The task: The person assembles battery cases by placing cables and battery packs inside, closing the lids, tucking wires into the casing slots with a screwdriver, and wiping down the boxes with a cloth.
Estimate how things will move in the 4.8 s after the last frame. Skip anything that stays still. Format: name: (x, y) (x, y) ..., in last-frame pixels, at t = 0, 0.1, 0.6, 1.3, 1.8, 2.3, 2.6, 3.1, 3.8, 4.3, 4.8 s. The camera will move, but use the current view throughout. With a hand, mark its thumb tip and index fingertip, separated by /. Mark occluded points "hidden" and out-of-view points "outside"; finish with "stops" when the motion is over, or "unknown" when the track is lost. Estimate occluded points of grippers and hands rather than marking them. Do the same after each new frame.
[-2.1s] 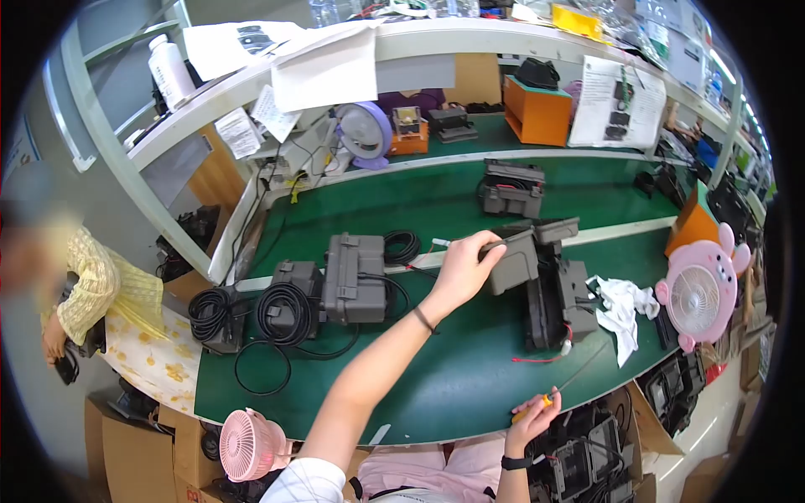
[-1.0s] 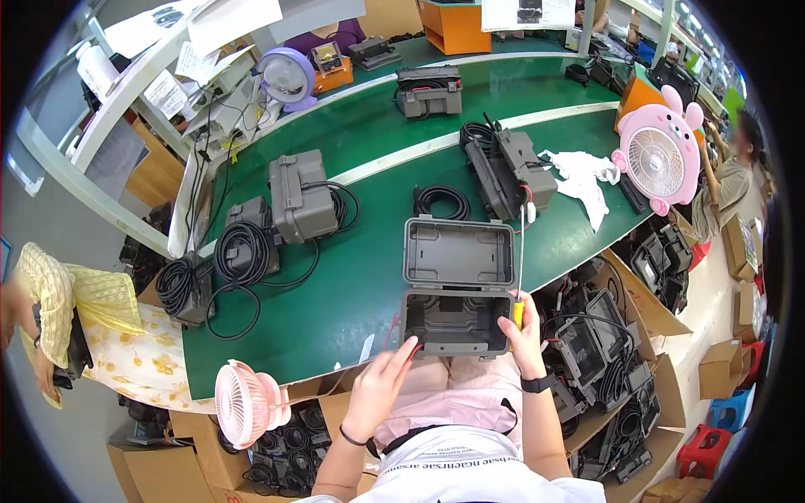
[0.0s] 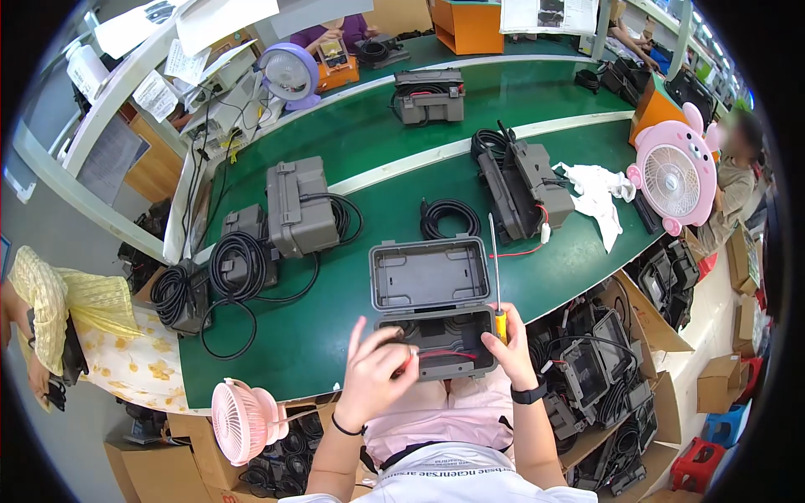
yellow-handled screwdriver: (498, 299) (498, 300) (500, 304) (512, 276) (500, 293) (501, 281) (503, 278) (511, 315) (454, 318) (473, 309) (492, 308)
left hand: (413, 358)/(404, 363) (420, 354)/(407, 349) (415, 387)/(409, 357) (410, 369)/(386, 343) (400, 332)/(367, 327) (417, 353)/(386, 315) (404, 351)/(381, 317) (417, 361)/(388, 340) (412, 352)/(388, 321) (410, 347)/(399, 315) (451, 306)/(468, 268)
right hand: (482, 336)/(489, 307) (480, 337)/(489, 308) (479, 343)/(488, 311) (478, 315)/(502, 288) (476, 336)/(495, 307) (482, 320)/(495, 295) (485, 312)/(497, 291) (480, 335)/(502, 325) (468, 331)/(476, 324) (473, 329)/(480, 320) (487, 333)/(496, 320)

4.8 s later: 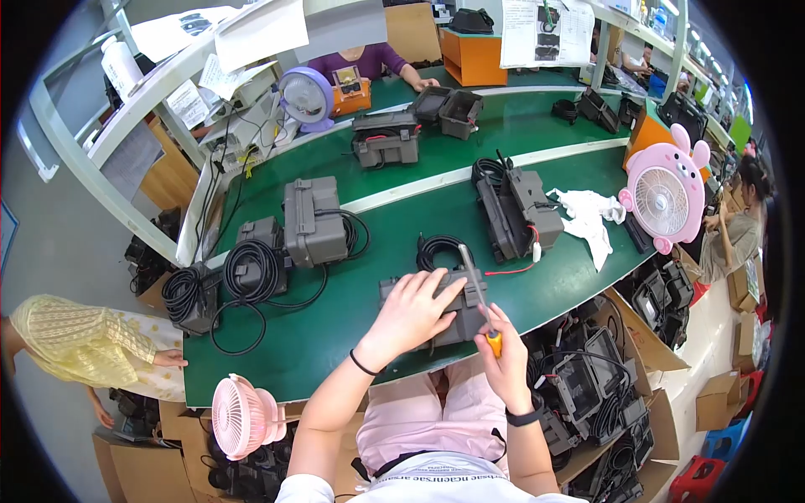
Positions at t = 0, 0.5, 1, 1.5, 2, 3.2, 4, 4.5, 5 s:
gray plastic battery case: (434, 309) (428, 297) (426, 299) (424, 300) (428, 300) (444, 354) (292, 337) (280, 338) (273, 328)
yellow-handled screwdriver: (484, 314) (468, 359) (457, 356) (456, 365) (447, 368) (517, 290) (452, 281) (310, 291) (332, 282)
coiled black cable: (441, 254) (441, 254) (441, 254) (441, 254) (441, 254) (441, 254) (374, 283) (274, 306) (284, 292)
left hand: (447, 313)/(463, 278) (412, 284)/(421, 263) (408, 287)/(416, 264) (409, 293)/(411, 269) (414, 292)/(413, 270) (436, 380)/(455, 356) (298, 361)/(291, 333) (284, 360)/(271, 337) (319, 340)/(294, 322)
right hand: (479, 338)/(487, 325) (484, 388)/(482, 365) (474, 387)/(472, 364) (474, 389)/(462, 369) (460, 401)/(457, 377) (501, 313)/(510, 306) (406, 313)/(431, 301) (327, 324)/(319, 308) (333, 323)/(332, 305)

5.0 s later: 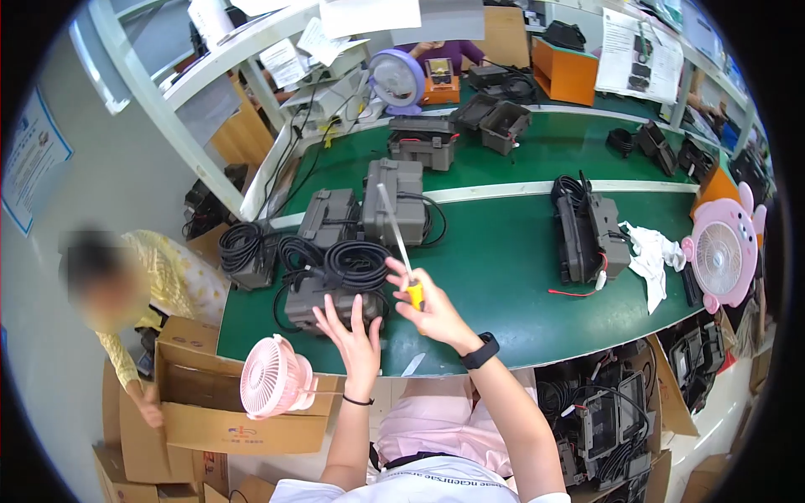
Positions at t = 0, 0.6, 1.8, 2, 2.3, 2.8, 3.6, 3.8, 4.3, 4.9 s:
yellow-handled screwdriver: (406, 265) (516, 286) (519, 287) (515, 289) (512, 289) (514, 289) (596, 302) stops
coiled black cable: (357, 265) (377, 258) stops
gray battery case with cable inside: (421, 142) (421, 142) (421, 142) (421, 142) (425, 131) (454, 138) (514, 220) (528, 223) (518, 228) (518, 228)
open gray battery case: (493, 122) (493, 122) (493, 122) (493, 122) (493, 122) (507, 130) (568, 173) (569, 173) (547, 182) (547, 182)
left hand: (376, 321)/(357, 297) (383, 385)/(380, 379) (513, 180)/(510, 158) (440, 162)/(435, 138) (440, 143)/(458, 124) (498, 150)/(490, 141) (578, 229)/(570, 213) (585, 257)/(593, 230) (248, 351)/(242, 336) (256, 393)/(261, 384)
right hand: (398, 307)/(403, 289) (514, 315)/(516, 283) (529, 323)/(528, 308) (528, 323)/(529, 304) (528, 322)/(530, 300) (528, 324)/(532, 301) (603, 326)/(607, 312) (605, 324)/(612, 313) (704, 413)/(652, 457) outside

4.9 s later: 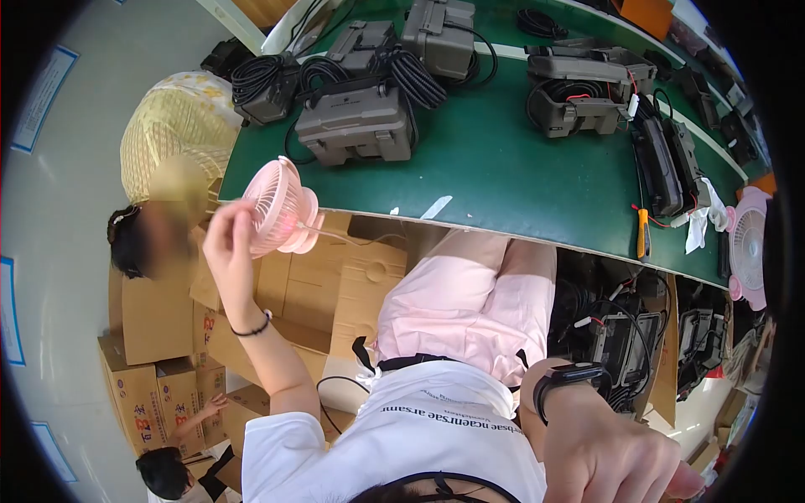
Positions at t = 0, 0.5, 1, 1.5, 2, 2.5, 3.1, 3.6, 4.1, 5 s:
left hand: (243, 213)/(251, 203) (286, 247)/(276, 216) (270, 233)/(230, 189) (277, 223)/(232, 190) (277, 226)/(232, 192) (288, 206)/(239, 179) (290, 206)/(246, 172) (288, 211)/(248, 168) (285, 201)/(250, 172) (293, 210)/(276, 169)

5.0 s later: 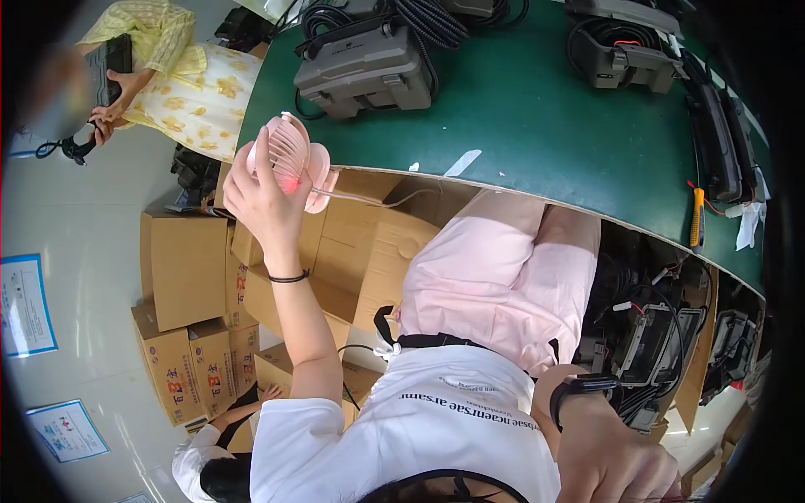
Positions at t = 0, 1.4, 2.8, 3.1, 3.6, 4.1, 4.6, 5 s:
gray plastic battery case: (364, 72) (364, 72) (364, 72) (364, 72) (335, 69) (288, 74) stops
coiled black cable: (434, 20) (434, 20) (434, 20) (434, 20) (434, 20) (353, 42) (340, 45) (340, 45)
small pink clip fan: (287, 157) (282, 174) stops
left hand: (297, 171)/(267, 130) (396, 298)/(395, 297) (400, 276)/(397, 271) (428, 160)/(418, 132) (407, 75)/(411, 42) (335, 91)/(331, 56) (387, 36)/(380, 18) outside
right hand: outside (630, 161)/(641, 189) (629, 165)/(633, 191) stops

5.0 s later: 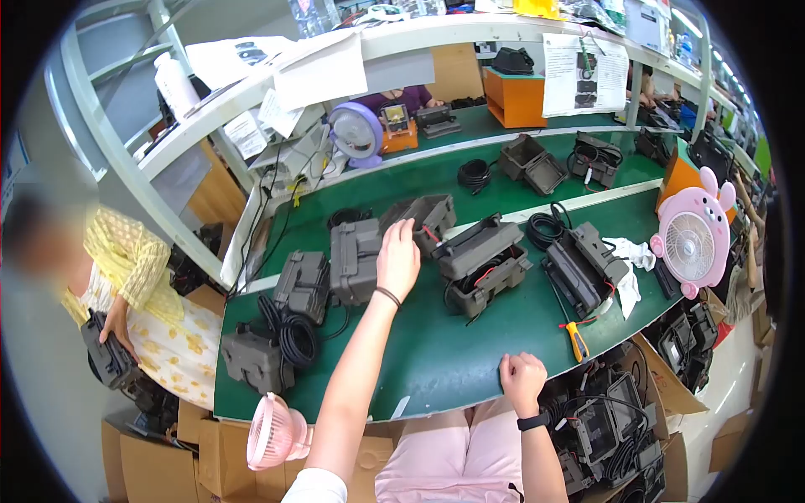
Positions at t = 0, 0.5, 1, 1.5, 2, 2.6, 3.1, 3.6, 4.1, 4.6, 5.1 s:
gray battery case with cable inside: (482, 265) (482, 265) (482, 265) (524, 301) (520, 311) (474, 247) stops
open gray battery case: (419, 221) (424, 214) (416, 167) (396, 315) (253, 318) (440, 381) stops
coiled black cable: (348, 219) (348, 219) (432, 235) (557, 263) (457, 289) (433, 300) stops
left hand: (412, 243)/(410, 220) (436, 224)/(414, 221) (394, 203)/(396, 208) (391, 388)/(379, 372) (264, 387)/(239, 381) (421, 436)/(420, 424) (402, 440)/(401, 411) (384, 419)/(401, 402) (426, 421)/(416, 396) (415, 438)/(424, 425) (222, 409)/(223, 400)
right hand: (507, 357)/(511, 371) (507, 357)/(512, 372) (451, 348)/(451, 322) (469, 339)/(460, 330) (506, 354)/(499, 350) (489, 311)/(490, 293) (484, 392)/(494, 354) (485, 402)/(501, 366) (483, 407)/(499, 369) (481, 363)/(493, 333) (479, 362)/(485, 332)

